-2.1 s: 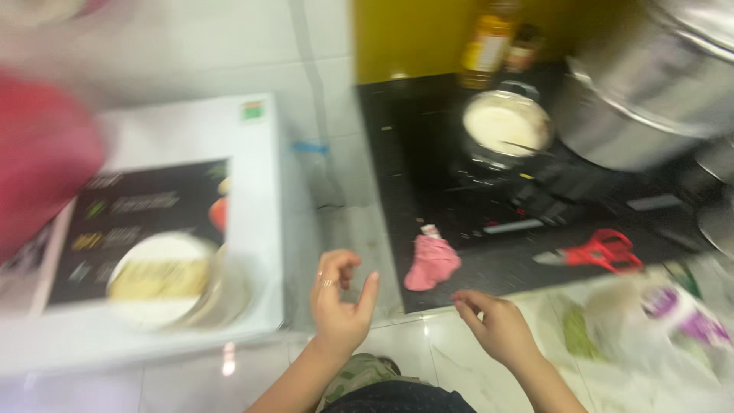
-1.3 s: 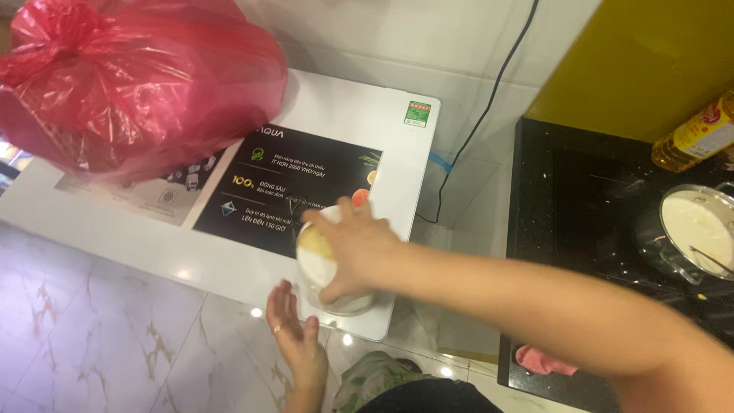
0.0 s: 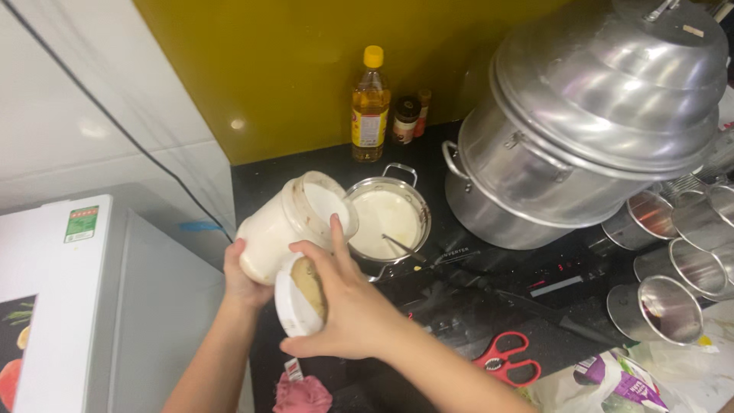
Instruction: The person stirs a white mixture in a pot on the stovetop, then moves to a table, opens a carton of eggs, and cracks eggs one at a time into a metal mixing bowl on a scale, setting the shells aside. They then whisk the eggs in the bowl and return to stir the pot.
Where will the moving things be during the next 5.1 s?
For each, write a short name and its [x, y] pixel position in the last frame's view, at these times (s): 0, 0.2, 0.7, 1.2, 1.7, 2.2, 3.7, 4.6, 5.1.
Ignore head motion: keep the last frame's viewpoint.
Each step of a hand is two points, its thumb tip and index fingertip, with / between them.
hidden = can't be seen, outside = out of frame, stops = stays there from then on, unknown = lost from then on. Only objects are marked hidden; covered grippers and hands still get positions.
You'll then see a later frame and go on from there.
clear plastic sugar jar: [287, 227] [282, 225] [280, 223] [283, 224] [282, 228] [279, 225] [19, 384] outside outside
white jar lid with yellow tape label: [300, 295] [298, 281] [304, 274] [310, 274] [311, 280] [311, 275] outside hidden hidden
small two-handled steel pot: [385, 220] [385, 220] [385, 220] [385, 220] [385, 220] [385, 220] [385, 220] [385, 220] [362, 213]
long metal stirring spoon: [401, 247] [401, 247] [401, 247] [401, 247] [401, 247] [401, 247] [401, 247] [394, 228] [374, 235]
left hand: [238, 238]/[274, 218] [235, 231]/[259, 218] [240, 223]/[261, 214] [239, 223]/[259, 213] [241, 224]/[261, 215] [238, 224]/[258, 216] [9, 399]/[56, 357] [322, 268]/[330, 271] [331, 262]/[335, 268]
right hand: [291, 356]/[293, 248] [286, 332]/[298, 230] [288, 318]/[306, 225] [295, 318]/[307, 227] [302, 318]/[306, 225] [303, 314]/[305, 221] outside [401, 237]/[409, 226] [397, 240]/[389, 235]

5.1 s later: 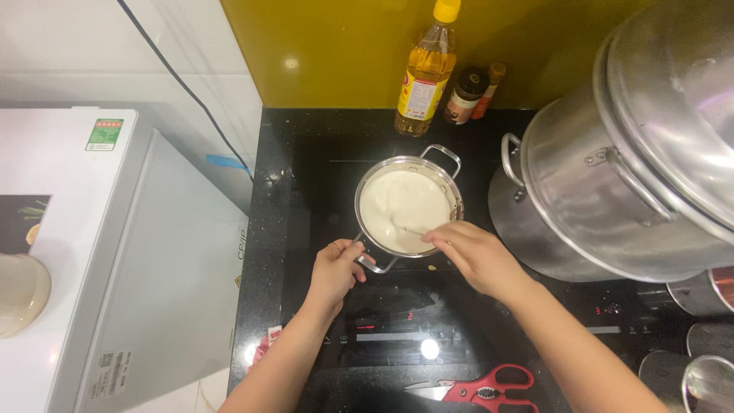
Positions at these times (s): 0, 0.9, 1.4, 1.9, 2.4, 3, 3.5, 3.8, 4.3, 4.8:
long metal stirring spoon: [413, 232] [438, 216] [443, 239] [446, 212] [418, 207] [424, 221] [438, 216] [445, 227] [440, 206] [410, 209]
right hand: [437, 245]/[430, 236] [457, 235]/[455, 226] [481, 230]/[465, 233] [510, 224]/[492, 220] [433, 222]/[428, 211] [446, 236]/[439, 223] [455, 219]/[455, 213] [471, 210]/[463, 218] [497, 219]/[479, 215] [426, 222]/[422, 212]

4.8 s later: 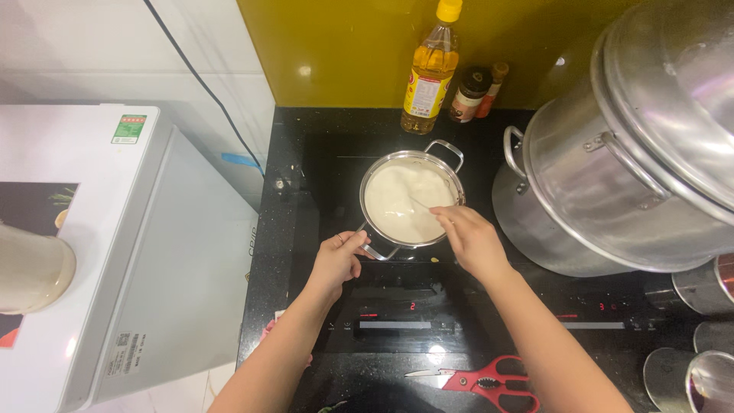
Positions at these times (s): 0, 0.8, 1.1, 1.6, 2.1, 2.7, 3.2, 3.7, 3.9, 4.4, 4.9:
long metal stirring spoon: [423, 205] [416, 198] [441, 212] [441, 230] [452, 197] [413, 223] [416, 194] [447, 215] [449, 221] [447, 205] [427, 232]
pink cloth: [271, 329] [271, 329] [271, 329] [271, 329] [271, 329] [271, 329] [271, 329] [271, 329] [271, 329] [271, 329] [278, 344]
left hand: [362, 233]/[367, 243] [362, 234]/[367, 244] [361, 234]/[366, 245] [361, 234]/[366, 246] [360, 234]/[364, 249] [341, 212]/[342, 229] [345, 208]/[348, 226] [342, 207]/[346, 225] [341, 207]/[346, 224] [341, 215]/[348, 218] [228, 295]/[232, 297]
right hand: [439, 219]/[435, 209] [435, 221]/[426, 209] [453, 234]/[452, 225] [475, 217]/[460, 224] [487, 204]/[479, 201] [436, 223]/[428, 220] [433, 216]/[427, 203] [467, 201]/[467, 203] [473, 202]/[463, 214] [495, 218]/[481, 216] [324, 338]/[322, 301]

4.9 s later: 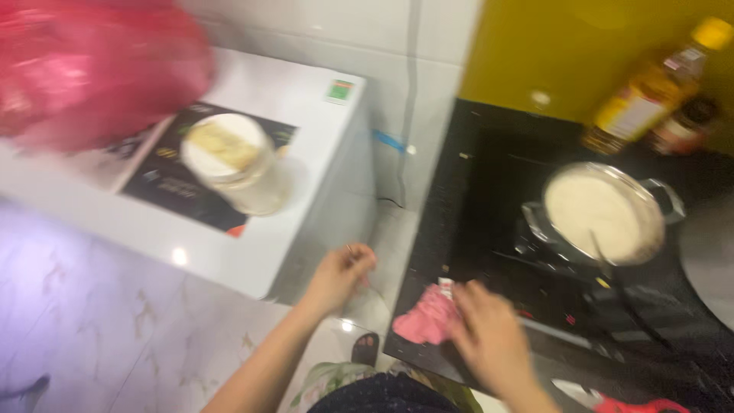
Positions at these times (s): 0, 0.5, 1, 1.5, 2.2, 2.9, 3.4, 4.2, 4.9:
pink cloth: [429, 317] [417, 268] hidden hidden hidden hidden hidden hidden hidden
left hand: [372, 260]/[372, 263] [318, 317]/[321, 316] outside outside outside outside outside outside outside
right hand: [453, 326]/[462, 291] [428, 265]/[419, 249] outside outside outside outside outside outside outside

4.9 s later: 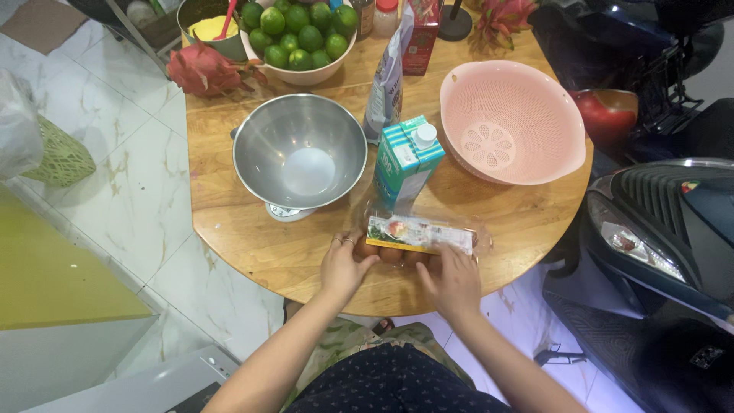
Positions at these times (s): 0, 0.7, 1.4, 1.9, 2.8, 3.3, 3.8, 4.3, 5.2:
clear plastic egg carton: [422, 243] [419, 242] [433, 248] [444, 255] stops
white and yellow egg carton label: [420, 235] [427, 209] [454, 209] [460, 234] [460, 234] [463, 240] [474, 250] stops
teal milk carton: [407, 163] [407, 163] [407, 163] [399, 150] [429, 113] [432, 132] stops
brown egg: [366, 248] [356, 243] [374, 241] [396, 229] [402, 194] [407, 182] [418, 221] [414, 317] [416, 310]
left hand: [377, 258]/[360, 231] [368, 246]/[353, 233] [378, 226]/[380, 224] [399, 217]/[403, 212] [402, 169]/[406, 189] [410, 156]/[410, 175] [422, 211]/[420, 210] [374, 266]/[368, 253] [303, 267]/[318, 257]
right hand: [423, 266]/[437, 249] [464, 224]/[462, 215] [466, 208]/[477, 191] [384, 167]/[400, 117] [426, 135]/[428, 94] [507, 221]/[512, 214] [444, 248]/[459, 223] [404, 326]/[423, 303] [400, 312]/[436, 309]

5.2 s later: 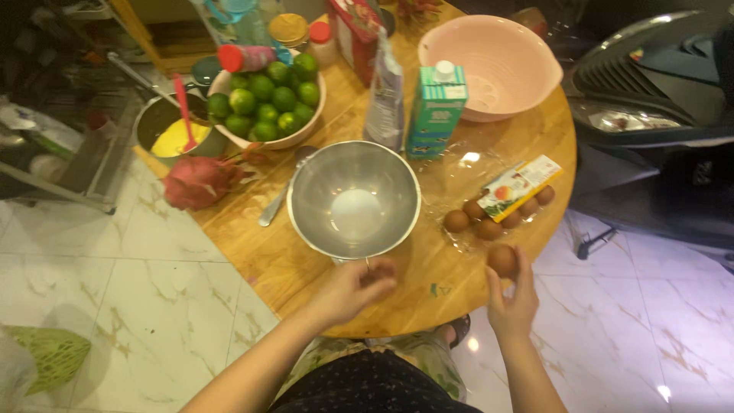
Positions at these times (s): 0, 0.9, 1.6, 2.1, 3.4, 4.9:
brown egg: [502, 260] [346, 190] [350, 194] [350, 192] [437, 192] [482, 246]
brown egg: [456, 220] [456, 220] [456, 220] [456, 220] [456, 220] [523, 281]
left hand: [394, 284]/[396, 268] [349, 197]/[336, 178] [350, 202]/[341, 184] [352, 201]/[342, 181] [426, 212]/[420, 200] [487, 259]/[453, 228]
right hand: [489, 271]/[517, 249] [352, 194]/[346, 175] [349, 200]/[349, 181] [356, 199]/[350, 179] [443, 215]/[448, 176] [518, 286]/[540, 268]

